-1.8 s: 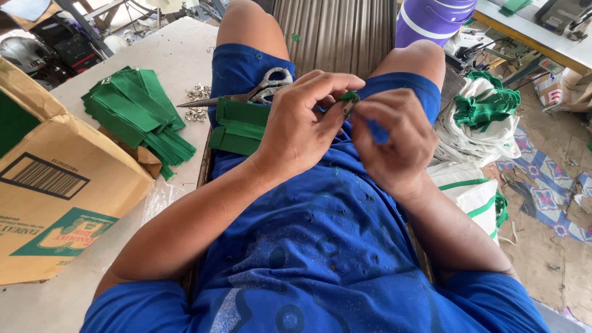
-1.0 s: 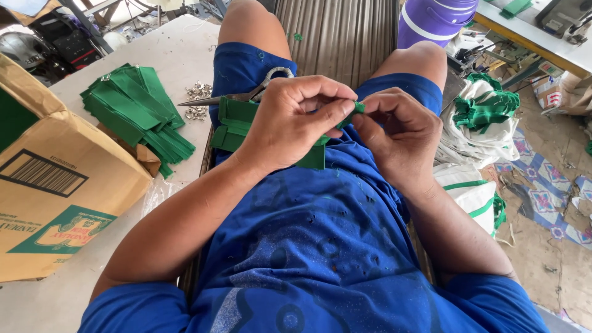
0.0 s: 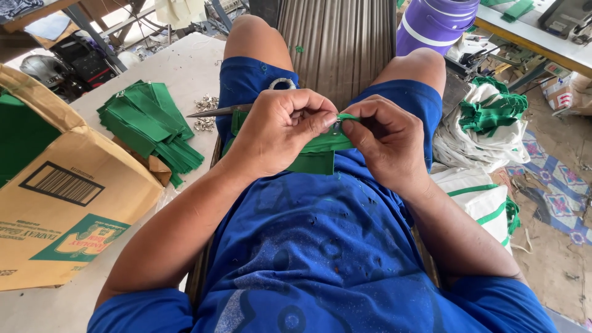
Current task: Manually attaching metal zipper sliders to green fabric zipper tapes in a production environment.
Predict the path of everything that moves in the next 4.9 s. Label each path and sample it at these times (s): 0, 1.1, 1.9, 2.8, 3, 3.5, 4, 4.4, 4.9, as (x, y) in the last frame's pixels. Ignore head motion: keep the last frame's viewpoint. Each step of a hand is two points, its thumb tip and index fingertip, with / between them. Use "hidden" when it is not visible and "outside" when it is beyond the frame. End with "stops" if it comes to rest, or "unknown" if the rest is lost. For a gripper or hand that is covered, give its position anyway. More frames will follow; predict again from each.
green fabric zipper panel: (313, 151) (315, 157) (318, 159) (313, 160) (313, 159) (313, 159) (318, 160) (306, 157) (303, 157)
left hand: (334, 118)/(338, 110) (333, 123)/(339, 122) (338, 127)/(343, 127) (335, 128)/(339, 127) (335, 125)/(341, 124) (337, 120)/(340, 119) (343, 125)/(346, 118) (329, 124)/(333, 121) (329, 130)/(333, 121)
right hand: (341, 119)/(344, 119) (336, 126)/(344, 134) (342, 124)/(349, 135) (340, 123)/(345, 134) (337, 124)/(346, 134) (339, 125)/(348, 124) (344, 126)/(353, 127) (331, 127)/(341, 131) (328, 125)/(335, 136)

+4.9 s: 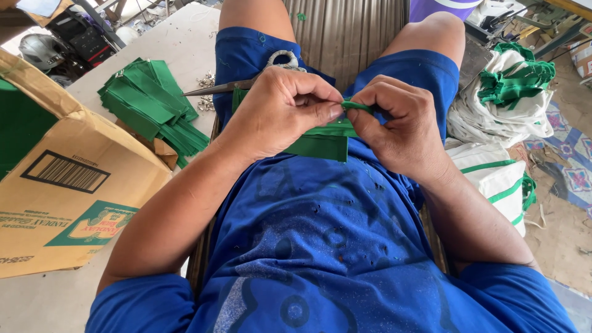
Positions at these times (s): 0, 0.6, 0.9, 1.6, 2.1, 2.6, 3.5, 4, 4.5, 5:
green fabric zipper panel: (314, 141) (346, 140) (337, 142) (324, 139) (345, 139) (357, 137) (249, 115) (355, 130) (358, 131) (342, 133)
metal zipper slider: hidden hidden (364, 115) (349, 101) (353, 94) hidden hidden (364, 96) (369, 95) (345, 94)
left hand: (343, 110)/(348, 100) (368, 98)/(371, 92) (360, 107)/(364, 101) (347, 94)/(350, 95) (360, 101)/(357, 88) (363, 91)/(360, 94) (352, 102)/(346, 96) (353, 91)/(349, 101) (360, 91)/(353, 105) (358, 97)/(354, 94)
right hand: (343, 104)/(350, 117) (372, 94)/(377, 105) (370, 108)/(375, 115) (354, 93)/(358, 104) (367, 89)/(369, 93) (363, 108)/(363, 98) (353, 102)/(365, 116) (374, 100)/(382, 107) (379, 97)/(375, 66) (349, 105)/(351, 104)

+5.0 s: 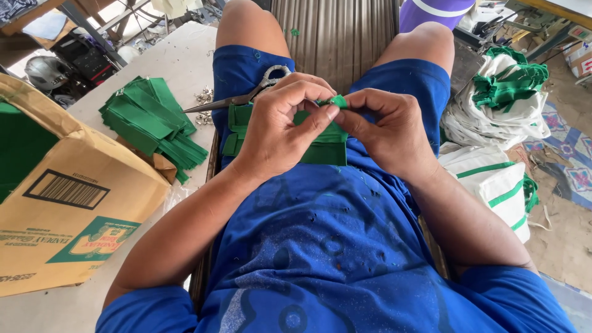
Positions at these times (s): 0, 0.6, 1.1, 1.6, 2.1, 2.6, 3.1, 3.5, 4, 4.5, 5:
green fabric zipper panel: (326, 141) (330, 144) (262, 132) (255, 134) (247, 132) (258, 133) (262, 138) (248, 135) (244, 134) (260, 134) (263, 132)
metal zipper slider: (326, 104) (342, 114) (364, 108) (354, 111) (353, 113) (351, 116) (349, 119) (344, 104) (336, 111) (355, 119) (350, 122)
left hand: (337, 106)/(334, 103) (338, 124)/(337, 96) (359, 113)/(341, 127) (350, 114)/(337, 124) (335, 116)/(330, 125) (344, 118)/(336, 129) (346, 122)/(335, 136) (342, 110)/(334, 128) (326, 121)/(323, 127) (345, 124)/(339, 135) (347, 123)/(346, 132)
right hand: (332, 114)/(334, 113) (346, 106)/(350, 113) (378, 109)/(378, 117) (360, 111)/(359, 112) (352, 107)/(359, 121) (346, 109)/(363, 126) (354, 109)/(368, 131) (348, 106)/(349, 113) (339, 117)/(338, 111) (362, 110)/(371, 129) (360, 108)/(368, 125)

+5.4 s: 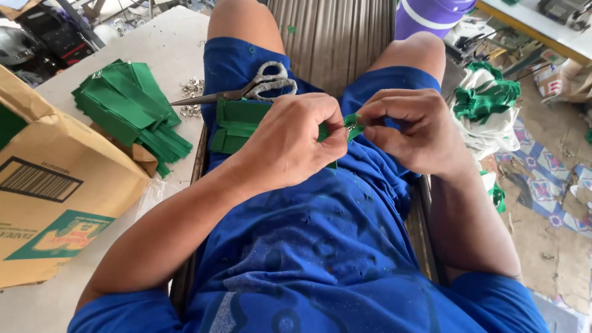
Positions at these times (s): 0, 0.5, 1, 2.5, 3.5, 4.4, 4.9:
green fabric zipper panel: (248, 126) (268, 127) (286, 132) (272, 122) (273, 125) (273, 126) (284, 128)
metal zipper slider: (352, 129) (360, 141) (378, 145) hidden (375, 153) (371, 162) (373, 156)
left hand: (346, 128)/(330, 141) (350, 138)/(336, 150) (367, 144)/(354, 155) (355, 142)/(343, 154) (363, 154)/(350, 161) (355, 161)/(343, 169) (367, 154)/(351, 161)
right hand: (357, 126)/(358, 132) (365, 138)/(364, 142) (386, 142)/(387, 150) (370, 131)/(393, 151) (385, 152)/(389, 163) (372, 158)/(375, 167) (372, 149)/(374, 157)

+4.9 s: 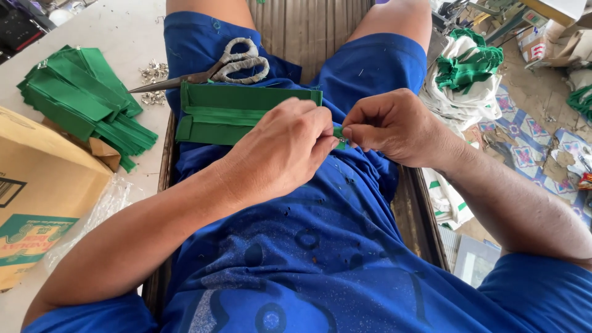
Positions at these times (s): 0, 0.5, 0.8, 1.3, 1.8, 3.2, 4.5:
green fabric zipper panel: (245, 116) (238, 114) (240, 115) (241, 117) (243, 118) (235, 116) (229, 111)
metal zipper slider: (341, 140) (328, 145) (326, 148) hidden hidden (334, 127) hidden
left hand: (335, 138)/(318, 146) (315, 147)/(312, 159) (317, 150)/(298, 165) (324, 162)/(315, 163) (330, 159)/(315, 167) (332, 127)/(320, 140) (330, 135)/(318, 140)
right hand: (341, 132)/(345, 140) (335, 138)/(334, 146) (330, 144)/(332, 150) (335, 159)/(335, 169) (336, 164)/(334, 169) (344, 147)/(342, 143) (362, 139)/(367, 150)

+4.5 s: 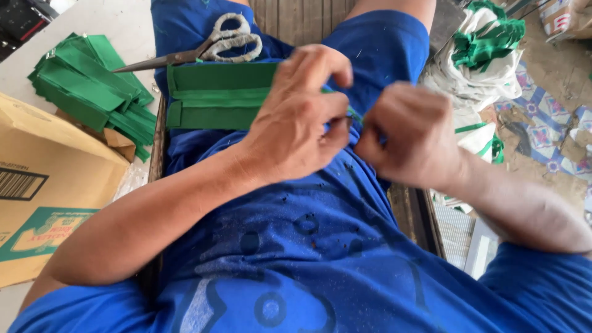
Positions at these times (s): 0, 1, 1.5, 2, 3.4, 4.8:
green fabric zipper panel: (236, 96) (338, 23) outside (278, 18) (248, 62) (318, 96)
metal zipper slider: hidden hidden (208, 27) hidden (137, 52) (312, 74)
left hand: (342, 119)/(330, 125) (324, 3)/(276, 26) (204, 36)/(195, 54) (163, 36)/(163, 54) (164, 67)/(112, 33) (314, 86)/(299, 48)
right hand: (376, 122)/(381, 134) outside unknown

